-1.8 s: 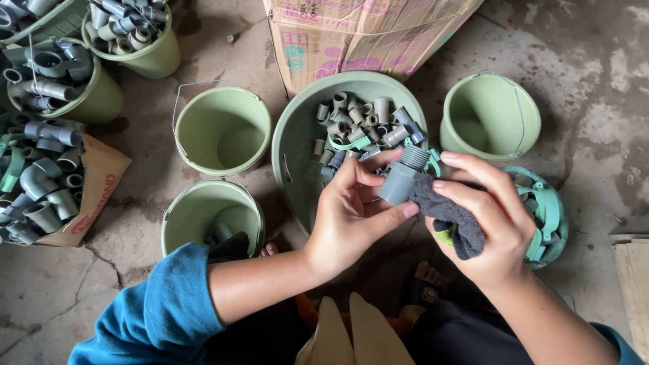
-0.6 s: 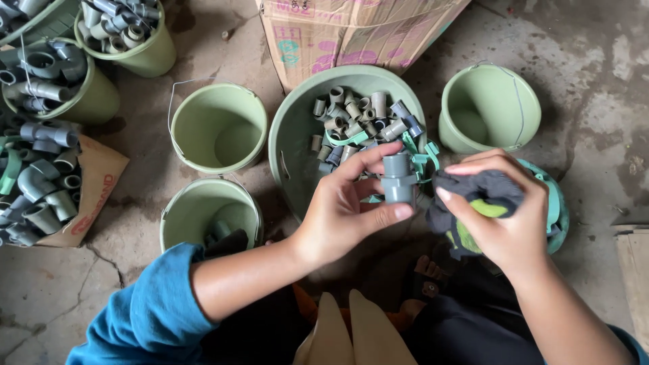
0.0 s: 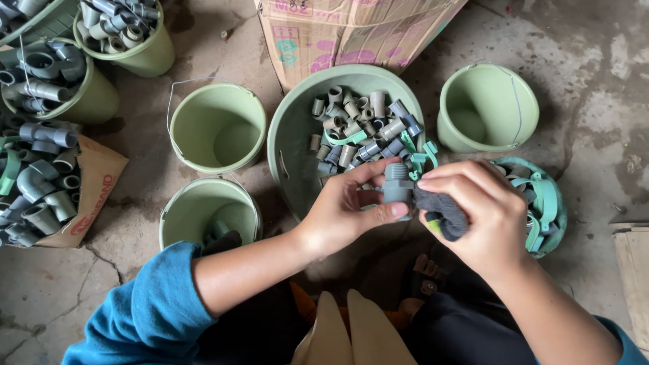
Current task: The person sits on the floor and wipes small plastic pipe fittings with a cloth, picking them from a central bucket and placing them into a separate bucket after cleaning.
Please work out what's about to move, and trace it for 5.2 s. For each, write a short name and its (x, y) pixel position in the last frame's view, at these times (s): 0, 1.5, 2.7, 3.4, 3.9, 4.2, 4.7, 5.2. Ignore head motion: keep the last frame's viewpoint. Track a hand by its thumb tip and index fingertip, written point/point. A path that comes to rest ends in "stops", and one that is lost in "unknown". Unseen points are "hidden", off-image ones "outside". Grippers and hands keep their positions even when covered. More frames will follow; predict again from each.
gray and lime-green cloth: (442, 211) (447, 185) (413, 223) (419, 256) (457, 226) (437, 227) (434, 232) (434, 250)
gray threaded pipe adapter: (398, 189) (394, 188) (390, 187) (396, 202) (371, 173) (388, 190) (387, 192) (387, 200)
left hand: (402, 211)/(402, 162) (406, 217)/(399, 149) (401, 188)/(384, 191) (389, 204)/(377, 192) (356, 144)/(355, 178) (367, 163)/(366, 197) (367, 164)/(370, 195) (386, 203)/(382, 185)
right hand: (424, 196)/(424, 188) (434, 179)/(435, 162) (396, 201)/(401, 189) (411, 173)/(398, 188) (431, 215)/(441, 195) (416, 213)/(416, 204) (415, 217)/(421, 205) (413, 222)/(416, 196)

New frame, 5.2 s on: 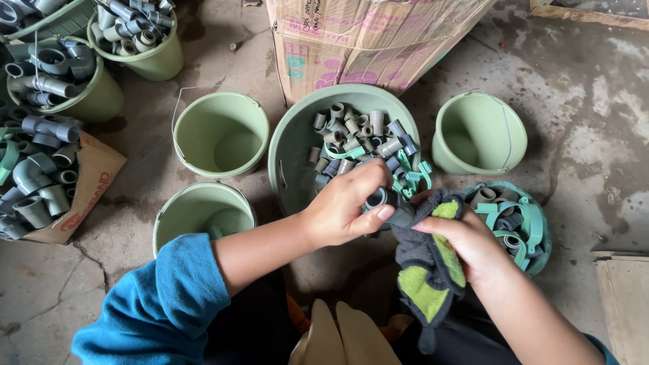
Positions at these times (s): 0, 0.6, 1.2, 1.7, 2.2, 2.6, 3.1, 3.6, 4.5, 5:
gray and lime-green cloth: (430, 259) (424, 227) (430, 223) (422, 249) (441, 231) (436, 230) (435, 241) (416, 239) (427, 240) (374, 222)
gray threaded pipe adapter: (389, 206) (384, 183) (391, 188) (398, 189) (371, 192) (379, 203) (387, 211) (378, 213) (276, 167) (165, 228)
left hand: (390, 208)/(385, 193) (385, 175)/(393, 173) (400, 196)/(404, 174) (403, 205)/(420, 172) (380, 208)/(396, 179) (392, 223)/(394, 190) (399, 237)/(398, 199) (380, 175)/(369, 217) (284, 182)/(285, 141) (169, 228)/(165, 227)
right hand: (411, 230)/(414, 206) (407, 212)/(412, 196) (414, 207)/(442, 205) (416, 199)/(419, 190) (420, 224)/(422, 191) (410, 226)/(412, 205) (412, 228)/(419, 209) (396, 229)/(399, 226) (411, 216)/(405, 201) (363, 210)/(356, 202)

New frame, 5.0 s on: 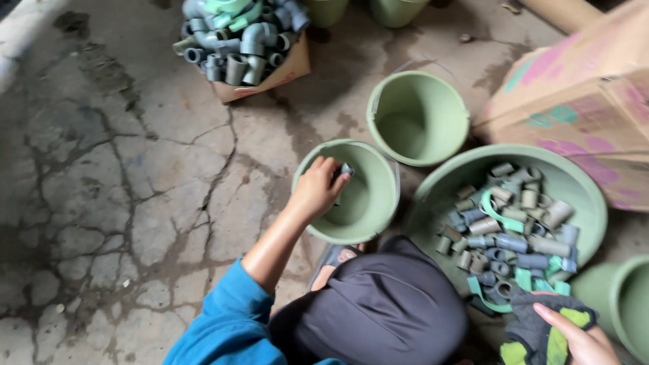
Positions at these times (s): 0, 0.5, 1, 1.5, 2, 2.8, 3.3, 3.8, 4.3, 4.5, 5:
gray and lime-green cloth: (542, 330) (461, 240) (458, 253) (512, 291) outside outside outside outside outside outside (620, 349)
gray threaded pipe adapter: (342, 171) (327, 188) hidden hidden hidden hidden hidden hidden hidden hidden hidden
blue-gray pipe adapter: (511, 242) (511, 242) (511, 242) (511, 242) (511, 242) (536, 254) (559, 265) (563, 312) (590, 350) (587, 328) (556, 307)
left hand: (348, 176)/(340, 170) (347, 199)/(333, 190) (341, 177)/(343, 175) (360, 190)/(361, 182) (472, 239)/(476, 232) (503, 231)/(501, 227) (592, 306)/(564, 274) (627, 301)/(595, 317) outside/(617, 349) outside/(604, 322) (604, 300)/(557, 337)
right hand: (542, 311)/(531, 294) (453, 219)/(455, 208) (444, 235)/(451, 232) (512, 285)/(517, 280) outside outside outside outside (614, 326)/(592, 331) (621, 327)/(579, 314) (594, 342)/(619, 328)

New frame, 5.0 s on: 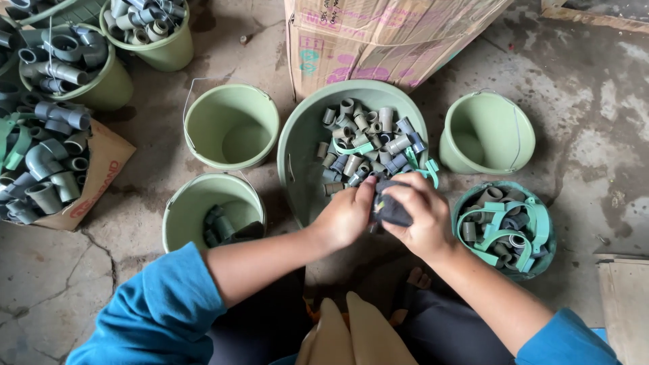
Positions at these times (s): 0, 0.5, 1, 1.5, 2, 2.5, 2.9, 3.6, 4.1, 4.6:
gray and lime-green cloth: (391, 204) (412, 253) (404, 193) (431, 186) (406, 216) (428, 203) (415, 205) (448, 192) (427, 215) (428, 214)
blue-gray pipe adapter: (374, 201) (381, 207) (384, 193) (390, 194) (391, 186) (399, 191) (399, 205) (386, 184) stops
left hand: (377, 176)/(382, 221) (385, 216)/(380, 189) (377, 166)/(381, 194) (382, 172)/(369, 183) (411, 205)/(380, 180) (400, 212)/(391, 175) (410, 223)/(400, 195) (373, 157)/(384, 186) (374, 167)/(373, 172) (402, 206)/(391, 168)
right hand: (376, 212)/(383, 190) (392, 183)/(381, 192) (397, 210)/(395, 172) (446, 176)/(426, 158) (416, 176)/(411, 168) (440, 150)/(437, 156) (417, 183)/(409, 178) (440, 187)/(486, 146) (399, 213)/(437, 180) (409, 204)/(439, 176)

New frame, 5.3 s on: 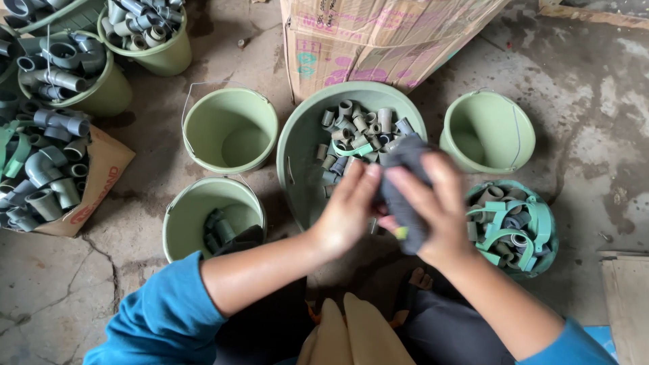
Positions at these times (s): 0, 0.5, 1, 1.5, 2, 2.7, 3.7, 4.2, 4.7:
gray and lime-green cloth: (408, 193) (454, 201) (421, 200) (254, 220) (225, 211) (243, 211) (413, 188) (414, 190) (404, 181)
blue-gray pipe adapter: (407, 205) (418, 214) (409, 178) (192, 181) (221, 238) hidden hidden hidden hidden
left hand: (374, 168)/(384, 183) (408, 208)/(412, 206) (414, 196)/(410, 157) (212, 189)/(177, 171) (226, 247)/(217, 232) (244, 253)/(242, 238) (334, 133)/(334, 129) (333, 124)/(335, 119) (363, 181)/(360, 154)
right hand: (382, 214)/(397, 172) (460, 169)/(439, 186) (436, 167)/(411, 175) (231, 225)/(235, 211) (223, 218)/(218, 199) (241, 216)/(238, 198) (400, 183)/(408, 176) (402, 183)/(412, 176) (406, 167)/(410, 164)

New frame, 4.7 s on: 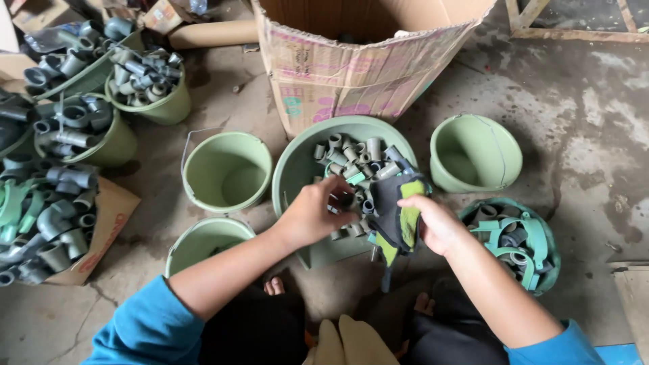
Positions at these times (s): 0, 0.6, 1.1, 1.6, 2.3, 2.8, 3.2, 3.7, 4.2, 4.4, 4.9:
gray and lime-green cloth: (398, 213) (372, 290) (380, 251) (381, 220) (390, 220) (385, 235) (404, 235) (407, 234) (409, 231) (400, 240) (419, 260)
olive-tan pipe fitting: (342, 200) hidden hidden hidden (364, 224) (371, 222) (353, 203) (355, 208) (365, 219) (366, 229) (378, 241)
left hand: (355, 219)/(350, 193) (358, 295)/(354, 282) (374, 241)/(359, 235) (359, 211)/(356, 232) (357, 201)/(358, 236) (352, 210)/(352, 229) (336, 195)/(337, 209) (338, 211)/(345, 193) (351, 216)/(364, 207) (349, 211)/(361, 228) (371, 251)/(376, 235)
right hand: (397, 200)/(402, 196) (366, 230)/(364, 250) (379, 207)/(384, 222) (368, 210)/(375, 210) (378, 215)/(386, 203) (383, 183)/(385, 194) (390, 197)/(392, 193) (385, 224)/(401, 204) (388, 223)/(389, 214) (379, 223)/(381, 227) (392, 243)/(398, 218)

